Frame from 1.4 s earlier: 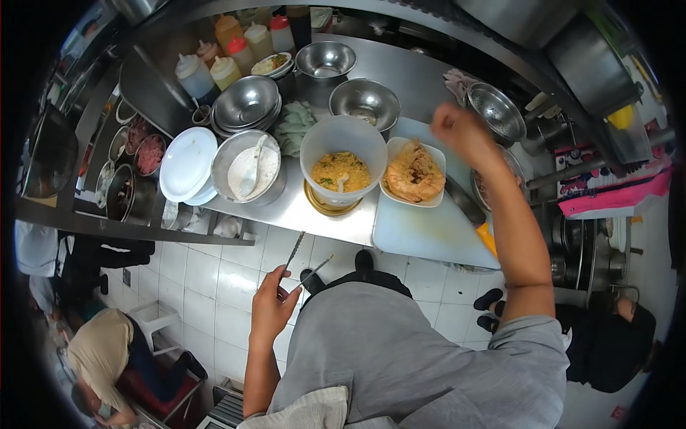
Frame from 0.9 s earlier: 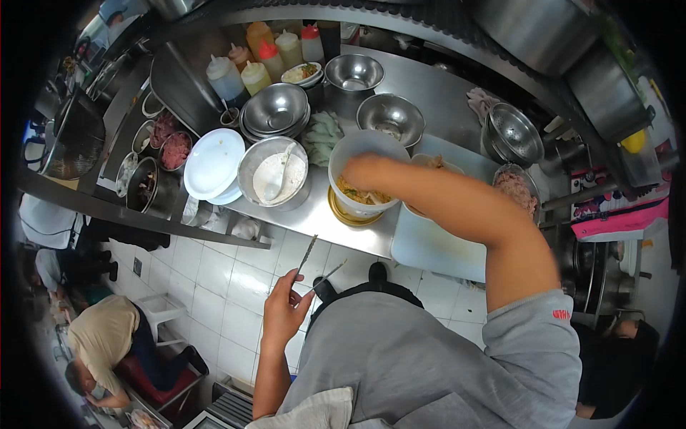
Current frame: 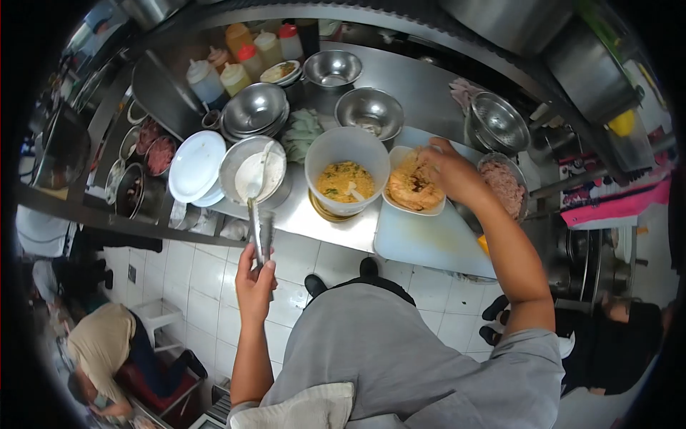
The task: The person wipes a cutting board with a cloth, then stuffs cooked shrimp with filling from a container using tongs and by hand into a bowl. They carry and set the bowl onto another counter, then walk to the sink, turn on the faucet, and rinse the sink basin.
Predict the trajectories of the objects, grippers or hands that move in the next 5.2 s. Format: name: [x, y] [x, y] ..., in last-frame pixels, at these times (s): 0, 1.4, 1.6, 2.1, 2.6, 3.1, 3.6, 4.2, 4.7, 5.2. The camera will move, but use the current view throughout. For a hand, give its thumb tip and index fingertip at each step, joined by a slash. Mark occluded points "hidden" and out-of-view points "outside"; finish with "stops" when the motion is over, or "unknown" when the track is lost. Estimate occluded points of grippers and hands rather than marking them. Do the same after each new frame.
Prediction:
metal tongs: [259, 234] [250, 251] [264, 225] [259, 219] [261, 242] [257, 287] [273, 336] [244, 278] [373, 214] [552, 145]
translucent plastic tub of yellow filling: [346, 172] [304, 232] [314, 214] [318, 214] [328, 236] [295, 280] [303, 218] hidden hidden hidden
round yellow lid: [334, 209] [361, 172] [356, 185] [310, 207] [289, 252] [279, 278] [293, 220] hidden hidden hidden
small white spoon: [355, 193] [311, 259] [321, 241] hidden hidden hidden hidden hidden hidden hidden
left hand: [275, 260]/[258, 242] [268, 256]/[265, 249] [283, 227]/[280, 226] [272, 223]/[278, 226] [270, 259]/[268, 245] [267, 291]/[261, 292] [277, 332]/[278, 332] [260, 300]/[243, 268] [383, 247]/[369, 216] [545, 147]/[541, 141]
right hand: [428, 162]/[426, 156] [410, 154]/[388, 144] [402, 158]/[383, 153] [328, 191]/[330, 169] [319, 231]/[324, 209] [294, 278]/[300, 268] [298, 223]/[301, 226] [351, 303]/[348, 299] [450, 306]/[446, 300] [490, 304]/[487, 298]

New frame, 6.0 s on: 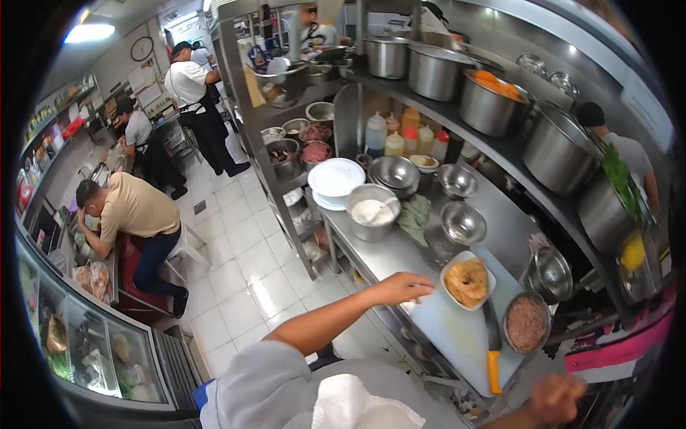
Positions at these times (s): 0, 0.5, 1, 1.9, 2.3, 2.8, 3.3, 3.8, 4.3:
toothpick: hidden hidden hidden hidden hidden [525, 251] [534, 293] [550, 304] [480, 269]
left hand: [430, 288]/[432, 286] [244, 286]/[241, 283] [240, 338]/[245, 340] [250, 347]/[254, 349] [243, 316]/[246, 319] [254, 304]/[256, 309] [284, 272]/[313, 262] [399, 324]/[401, 325] [415, 302]/[417, 304]
right hand: [562, 401]/[561, 394] [332, 98]/[335, 90] [344, 62]/[346, 59] [349, 61]/[352, 58] [334, 64]/[338, 60] [533, 257]/[536, 250] [539, 296]/[541, 292] [555, 309]/[558, 304] [489, 271]/[489, 266]

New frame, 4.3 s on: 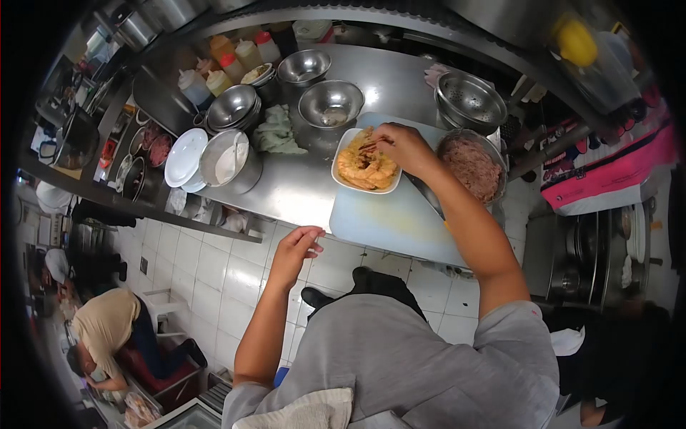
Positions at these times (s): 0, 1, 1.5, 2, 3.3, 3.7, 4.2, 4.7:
white square bowl of shrimp: [367, 162] [367, 162] [367, 162] [368, 161] [158, 313] [123, 308] [94, 283] [84, 292]
left hand: [313, 230]/[320, 229] [342, 159]/[341, 146] [351, 155]/[350, 148] [335, 171]/[335, 166] [156, 334]/[158, 327] [125, 325]/[127, 322] [95, 293]/[96, 292] [84, 296]/[86, 294]
right hand: [379, 141]/[376, 135] [389, 137]/[391, 131] [389, 153]/[393, 146] [412, 167]/[414, 162] [172, 278]/[172, 272] [157, 268]/[159, 264] [114, 244]/[116, 242] [132, 216]/[136, 217]

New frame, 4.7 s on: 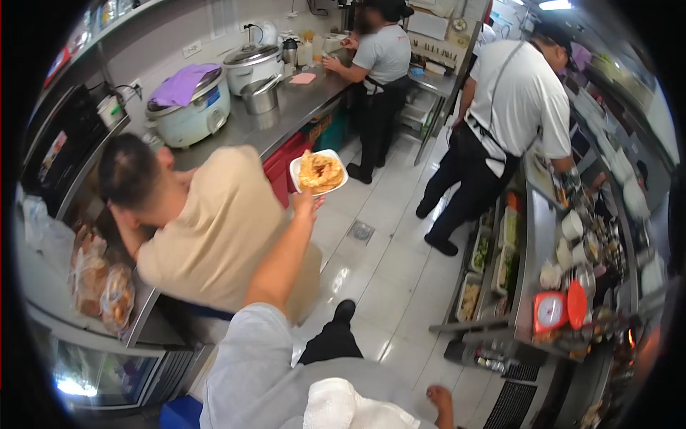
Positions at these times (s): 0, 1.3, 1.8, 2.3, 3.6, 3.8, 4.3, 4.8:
white square bowl of shrimp: [318, 173] [304, 92] hidden hidden hidden hidden hidden hidden
left hand: [308, 183]/[312, 184] [348, 233]/[348, 233] [417, 361]/[415, 359] outside unknown
right hand: [432, 385]/[428, 389] [413, 354]/[408, 356] [265, 426]/[264, 423] outside outside unknown

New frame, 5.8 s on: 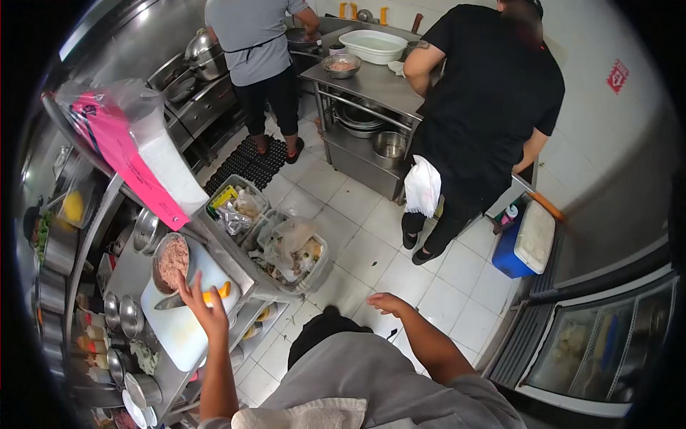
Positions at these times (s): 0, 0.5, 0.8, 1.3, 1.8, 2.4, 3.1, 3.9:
left hand: [210, 286]/[199, 268] [282, 168]/[281, 154] [315, 108]/[315, 101] [303, 94]/[306, 93] [311, 74]/[315, 76] [302, 91]/[304, 93] [315, 72]/[319, 80] [325, 67]/[327, 74]
right hand: [366, 299]/[367, 298] [356, 222]/[354, 227] [353, 168]/[349, 173] [328, 106]/[325, 111] [344, 55]/[344, 60] [469, 62]/[469, 62] [482, 64]/[479, 66] [483, 62]/[481, 64]

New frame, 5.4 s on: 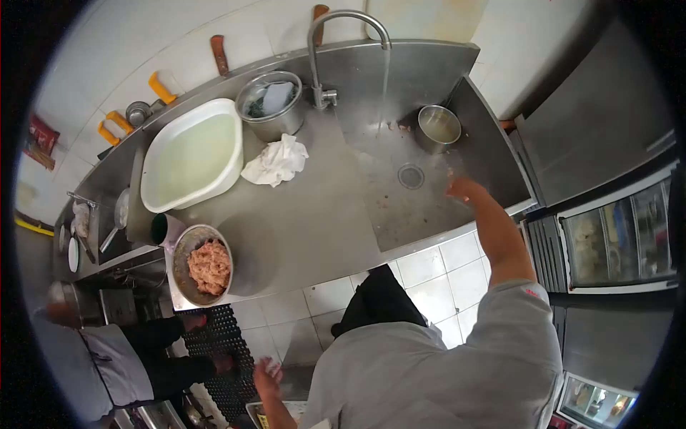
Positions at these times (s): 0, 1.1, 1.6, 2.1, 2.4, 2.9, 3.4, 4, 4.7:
bits of food scraps: [394, 127] [394, 127] [397, 129] [383, 128] [375, 145] [407, 167] hidden hidden hidden
left hand: [259, 359]/[267, 358] [388, 356]/[383, 356] [403, 370]/[396, 369] [398, 357]/[393, 359] [396, 355]/[393, 359] [398, 356]/[395, 359] [432, 399]/[431, 398] [432, 397]/[432, 395] [426, 352]/[425, 356]
right hand: [446, 189]/[448, 187] [440, 132]/[439, 130] [399, 124]/[406, 122] [380, 129]/[381, 126] [376, 147]/[375, 143] [406, 166]/[408, 166] [389, 418]/[377, 426] [418, 174]/[414, 173] [408, 185]/[406, 182]

